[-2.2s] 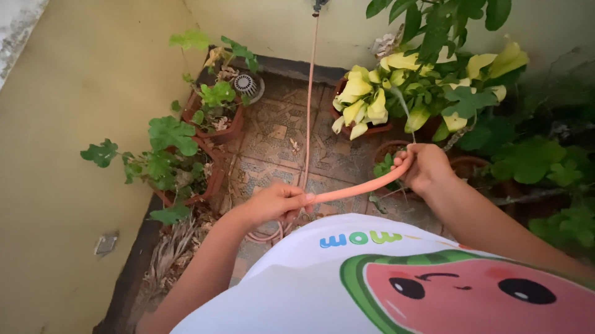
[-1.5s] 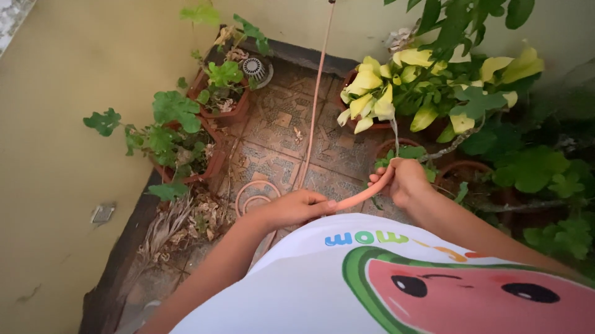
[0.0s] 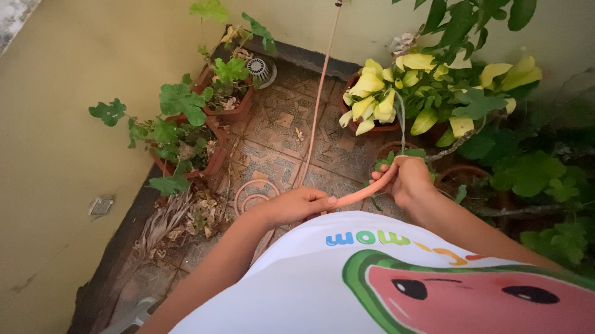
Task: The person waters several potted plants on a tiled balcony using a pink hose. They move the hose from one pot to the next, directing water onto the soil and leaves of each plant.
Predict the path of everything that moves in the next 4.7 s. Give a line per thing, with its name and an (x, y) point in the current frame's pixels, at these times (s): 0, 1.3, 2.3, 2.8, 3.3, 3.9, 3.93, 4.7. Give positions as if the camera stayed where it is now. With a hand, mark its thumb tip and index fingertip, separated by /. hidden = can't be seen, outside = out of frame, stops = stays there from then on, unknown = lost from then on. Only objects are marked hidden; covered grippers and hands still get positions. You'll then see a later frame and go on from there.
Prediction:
pink garden hose: (368, 191) (378, 178) (332, 153) (252, 136) (221, 125) (222, 113) (222, 112) (215, 101)
left hand: (335, 200)/(334, 214) (353, 185)/(351, 205) (318, 173)/(321, 193) (214, 156)/(222, 174) (176, 148)/(181, 164) (177, 128)/(188, 143) (177, 128)/(188, 143) (177, 122)/(190, 138)
right hand: (396, 161)/(394, 159) (407, 146)/(405, 147) (317, 110)/(319, 110) (252, 103)/(254, 108) (229, 93)/(231, 99) (233, 88)/(236, 93) (233, 88)/(236, 93) (225, 79)/(229, 83)

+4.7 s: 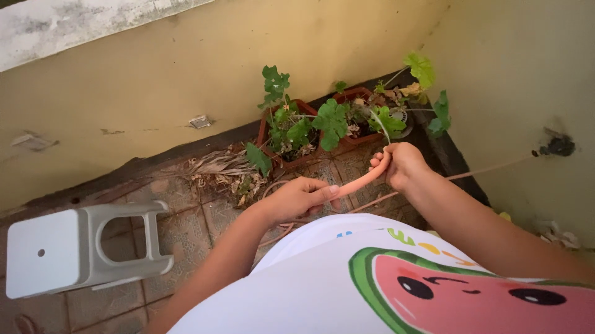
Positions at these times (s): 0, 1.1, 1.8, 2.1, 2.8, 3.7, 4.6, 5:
pink garden hose: (371, 175) (354, 171) (321, 174) (319, 173) stops
left hand: (338, 189)/(334, 209) (320, 189)/(320, 211) (293, 201)/(297, 217) (292, 200)/(295, 217) (292, 199)/(294, 216) (293, 202)/(297, 218) (289, 204)/(293, 219) (287, 204)/(290, 222)
right hand: (388, 150)/(387, 154) (371, 140)/(371, 144) (328, 138)/(328, 144) (323, 141)/(323, 146) (323, 140)/(323, 145) (324, 141)/(324, 145) (321, 138)/(321, 144) (320, 138)/(319, 143)

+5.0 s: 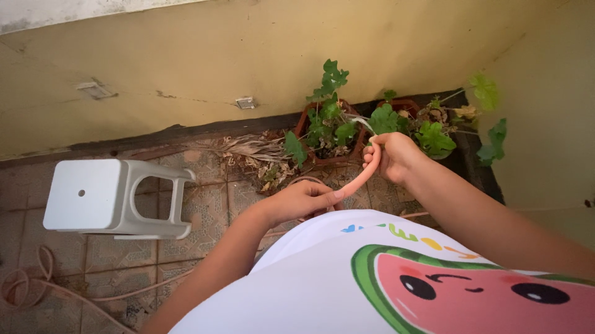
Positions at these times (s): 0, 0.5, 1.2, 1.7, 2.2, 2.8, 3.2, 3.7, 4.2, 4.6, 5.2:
pink garden hose: (368, 172) (368, 171) (368, 170) (370, 169) (371, 170) (376, 170) (386, 169) (409, 169) (421, 172) (424, 170) (428, 170)
left hand: (344, 193)/(341, 212) (344, 194)/(340, 211) (345, 193)/(339, 212) (345, 195)/(341, 212) (346, 195)/(343, 213) (350, 195)/(348, 212) (360, 193)/(356, 207) (379, 184)/(370, 201) (389, 184)/(381, 200) (392, 182)/(384, 199) (395, 182)/(387, 199)
right hand: (374, 139)/(371, 143) (373, 138)/(370, 141) (372, 137)/(370, 141) (374, 138)/(370, 140) (375, 136)/(371, 142) (380, 136)/(378, 142) (392, 136)/(389, 142) (432, 140)/(428, 143) (449, 146)/(445, 148) (454, 145)/(449, 149) (458, 143)/(452, 148)

